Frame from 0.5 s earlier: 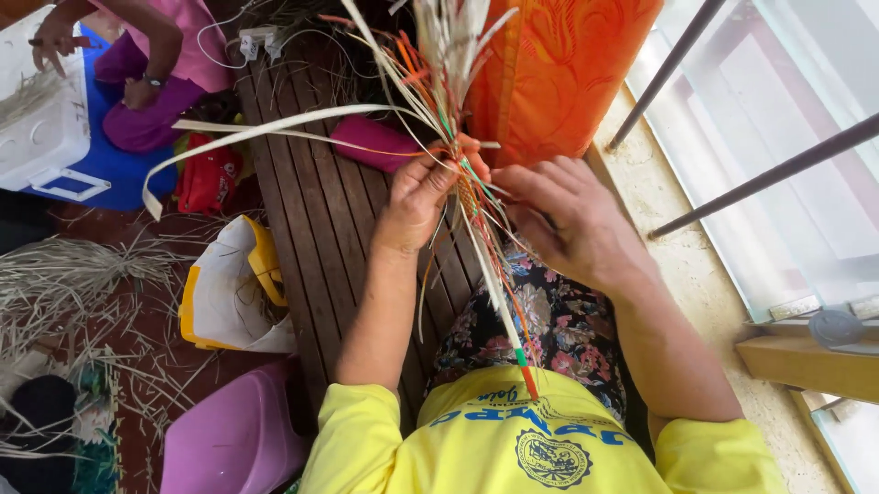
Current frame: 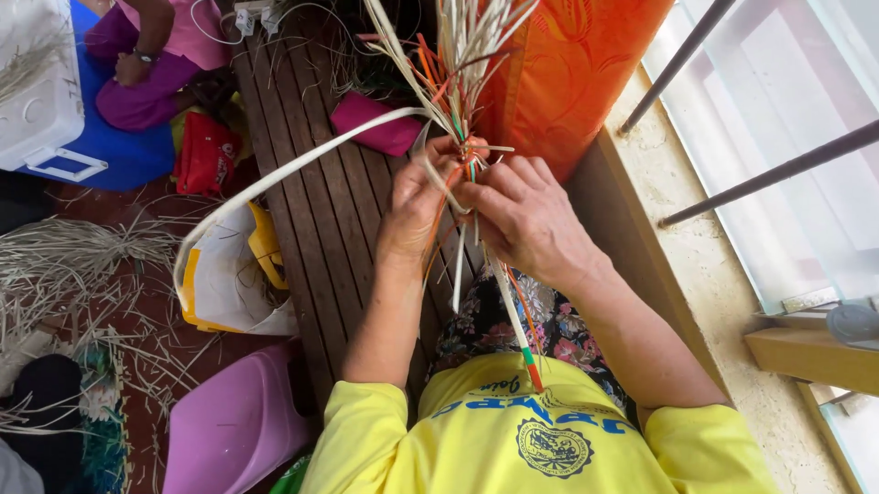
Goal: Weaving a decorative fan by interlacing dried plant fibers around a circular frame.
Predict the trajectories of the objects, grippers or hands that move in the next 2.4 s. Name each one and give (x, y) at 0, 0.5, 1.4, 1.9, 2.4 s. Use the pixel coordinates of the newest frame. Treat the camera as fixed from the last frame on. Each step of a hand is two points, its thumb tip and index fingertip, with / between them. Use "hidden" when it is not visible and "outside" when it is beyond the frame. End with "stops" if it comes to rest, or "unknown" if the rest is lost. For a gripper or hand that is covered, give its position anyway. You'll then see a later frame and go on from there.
round woven fan with a bundle of loose fibers: (474, 206) (456, 213) (476, 261) (478, 254) (510, 260)
left hand: (456, 164)/(464, 137) (419, 159)/(430, 145) (465, 162)/(478, 141) (474, 138)/(495, 132) (526, 203)/(533, 187)
right hand: (461, 209)/(455, 190) (489, 416)/(458, 373) (452, 178)/(473, 191) (443, 201)/(480, 188) (528, 236)/(538, 179)

